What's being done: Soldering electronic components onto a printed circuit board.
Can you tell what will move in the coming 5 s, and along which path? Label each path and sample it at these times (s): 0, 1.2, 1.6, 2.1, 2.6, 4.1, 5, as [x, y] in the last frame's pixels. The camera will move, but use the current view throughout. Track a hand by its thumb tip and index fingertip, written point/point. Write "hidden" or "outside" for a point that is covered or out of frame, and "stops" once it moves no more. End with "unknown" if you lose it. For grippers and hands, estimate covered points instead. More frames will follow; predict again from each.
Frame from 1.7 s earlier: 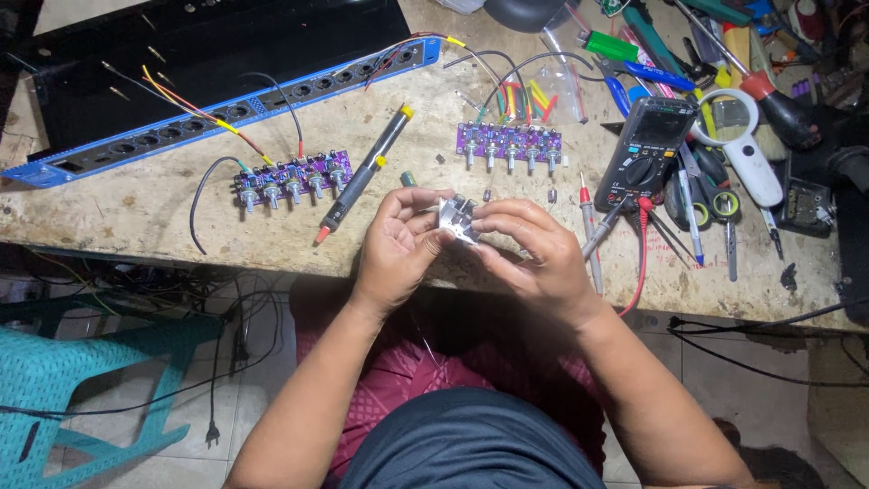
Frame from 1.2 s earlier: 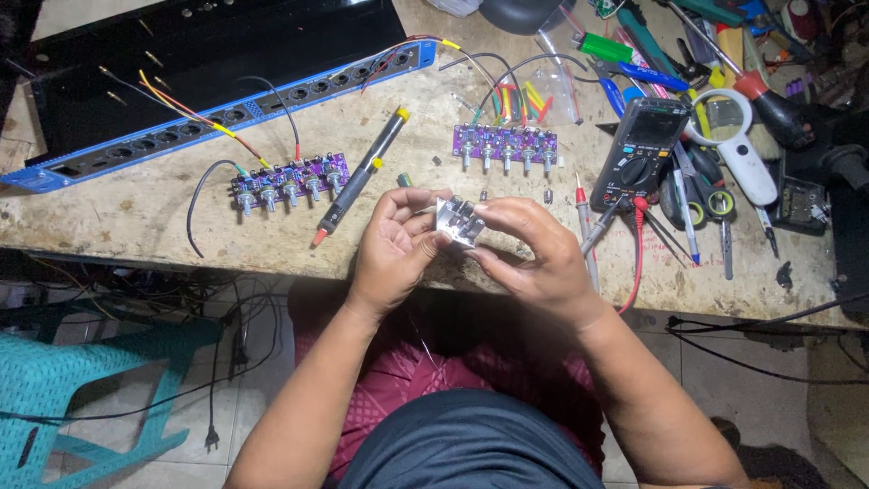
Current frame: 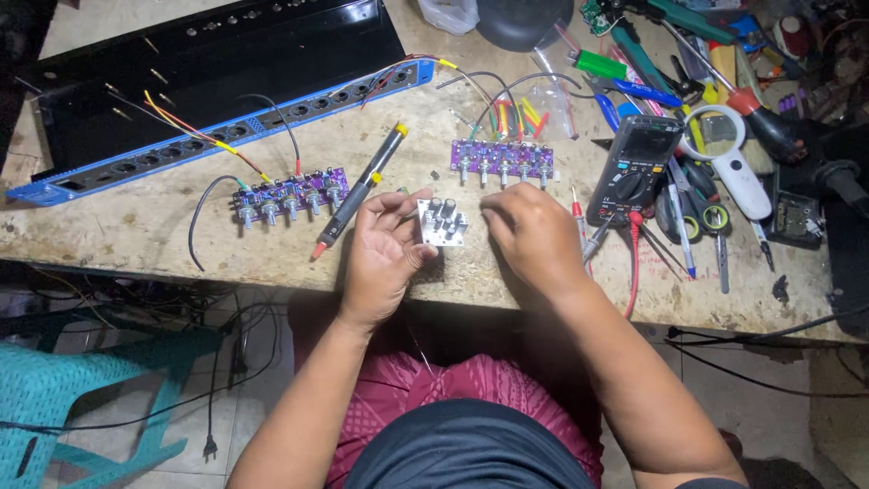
small blue and white circuit board: [441, 223] [456, 236] [454, 237] [455, 234] [460, 238] [458, 249] [458, 248]
small electrolytic capacitor: hidden [491, 246] [504, 241] [511, 239] [502, 249] [476, 254] [477, 251]
left hand: [437, 245]/[402, 198] [455, 258]/[419, 207] [447, 257]/[423, 210] [445, 254]/[425, 208] [456, 263]/[432, 211] [454, 268]/[438, 223] [452, 266]/[436, 224]
right hand: [487, 215]/[483, 207] [498, 257]/[503, 238] [510, 244]/[506, 230] [518, 237]/[512, 227] [507, 252]/[506, 238] [489, 266]/[478, 257] [484, 261]/[481, 245]

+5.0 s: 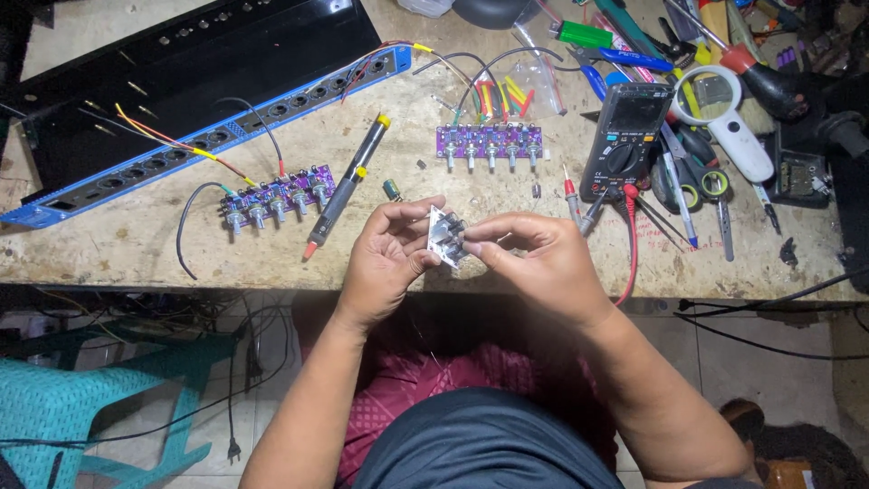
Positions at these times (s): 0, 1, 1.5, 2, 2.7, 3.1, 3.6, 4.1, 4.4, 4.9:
right hand: [470, 248]/[466, 233] [468, 251]/[456, 246] [470, 250]/[461, 244] [467, 253]/[460, 250] [467, 253]/[463, 248] [472, 250]/[468, 243] [476, 247]/[470, 241] [471, 249]/[464, 245] [467, 254]/[460, 251] [466, 254]/[460, 254]

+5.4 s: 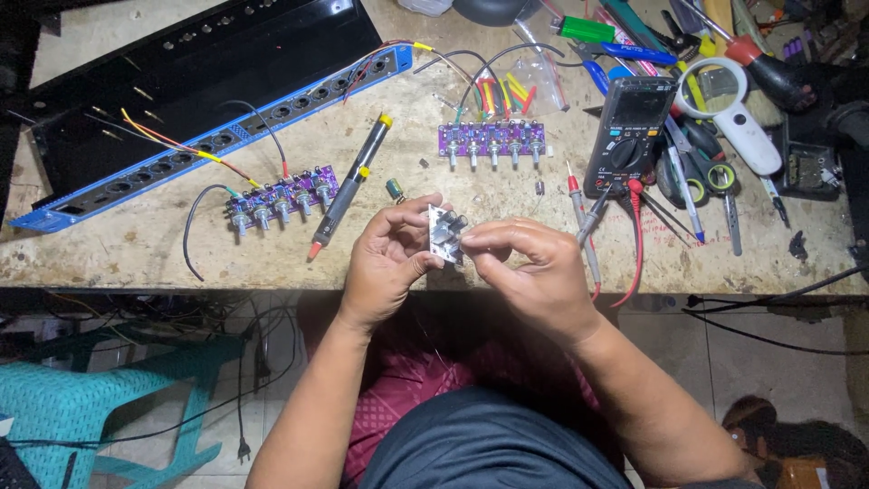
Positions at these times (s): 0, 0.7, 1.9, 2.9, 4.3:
left hand: [448, 258]/[426, 225] [446, 253]/[425, 220] [430, 248]/[424, 217] [436, 248]/[423, 219] [435, 240]/[424, 224]
right hand: [472, 249]/[464, 248] [473, 243]/[466, 229] [465, 243]/[457, 241] [458, 246]/[451, 247] [444, 260]/[444, 231]

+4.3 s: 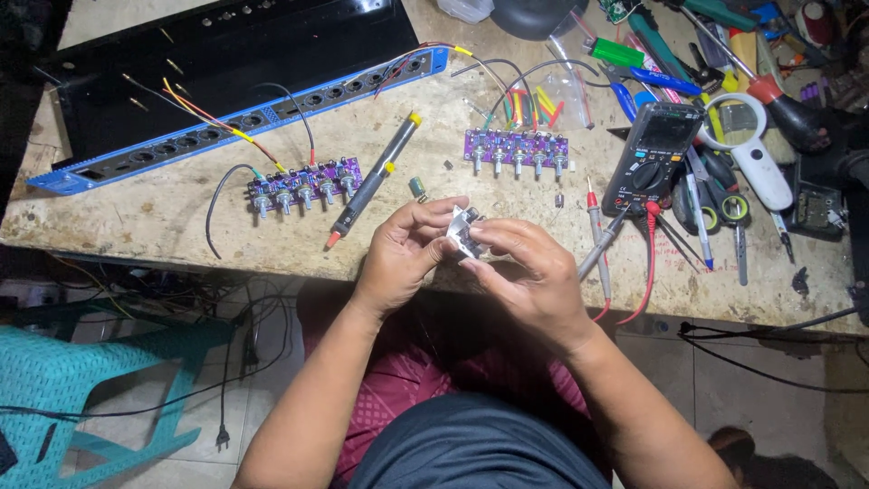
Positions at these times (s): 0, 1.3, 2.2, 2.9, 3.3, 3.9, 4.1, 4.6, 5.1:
small blue and white circuit board: [464, 232] [463, 230] [462, 229] [462, 229] [465, 232] [477, 233] [481, 239] [475, 249] [472, 251]
left hand: [456, 242]/[446, 225] [459, 241]/[445, 229] [456, 241]/[444, 230] [452, 236]/[445, 222] [455, 240]/[443, 227] [461, 245]/[459, 200] [461, 247]/[466, 212] [454, 247]/[462, 222] [451, 246]/[460, 223]
right hand: [467, 261]/[471, 233] [468, 260]/[469, 231] [467, 261]/[468, 238] [462, 262]/[471, 244] [466, 262]/[472, 243] [487, 259]/[485, 235] [491, 263]/[490, 234] [485, 271]/[483, 250] [477, 280]/[480, 256]

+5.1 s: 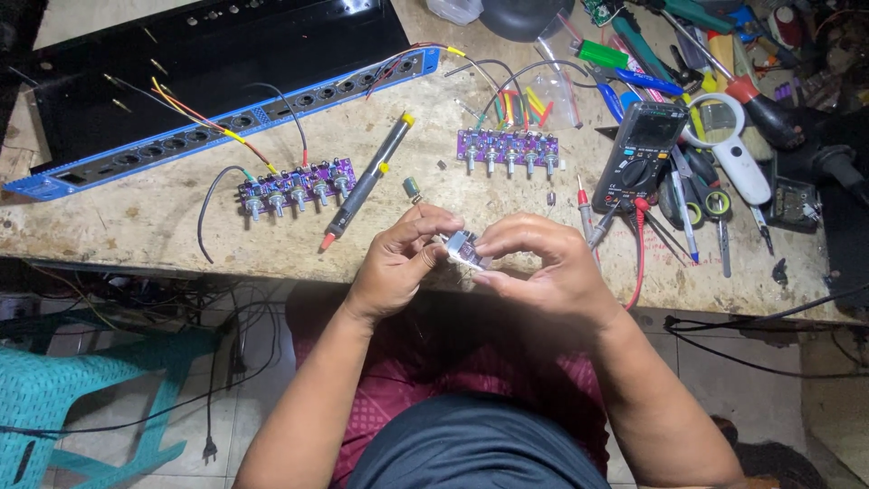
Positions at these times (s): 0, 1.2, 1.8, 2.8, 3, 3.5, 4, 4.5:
small blue and white circuit board: [464, 250] [460, 246] [477, 227] [475, 233] [484, 236] stops
soldering iron: [843, 170] [843, 170] [843, 170] [843, 170] [843, 170] [843, 170] [843, 170] outside
thin solder wire: hidden [427, 353] [427, 353] [427, 353] [427, 353] [427, 353] [453, 352] [479, 351]
left hand: [448, 244]/[457, 221] [461, 282]/[461, 214] [459, 253]/[461, 204] [461, 249]/[452, 232] [448, 252]/[437, 231] [392, 320]/[399, 317] [435, 376]/[432, 376] [458, 373]/[464, 358]
right hand: [477, 276]/[479, 253] [475, 277]/[484, 242] [505, 244]/[508, 222] [511, 223]/[497, 216] [540, 235]/[540, 210] [760, 267]/[789, 248] outside outside

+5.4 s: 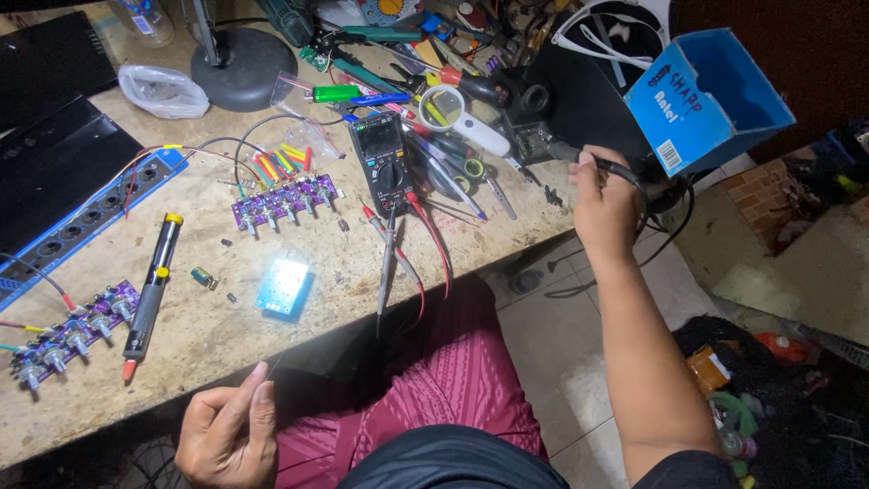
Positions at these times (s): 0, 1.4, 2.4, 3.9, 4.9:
soldering iron: [595, 162] [622, 224] [490, 240] [498, 265] [497, 267]
thin solder wire: [276, 360] [234, 336] [208, 315] [235, 307] [235, 303]
left hand: [266, 381]/[254, 369] [228, 366]/[221, 351] [228, 321]/[228, 326] stops
right hand: [587, 162]/[580, 151] [648, 234]/[621, 225] [397, 235]/[399, 227] [389, 261]/[397, 252] [380, 267]/[389, 261]

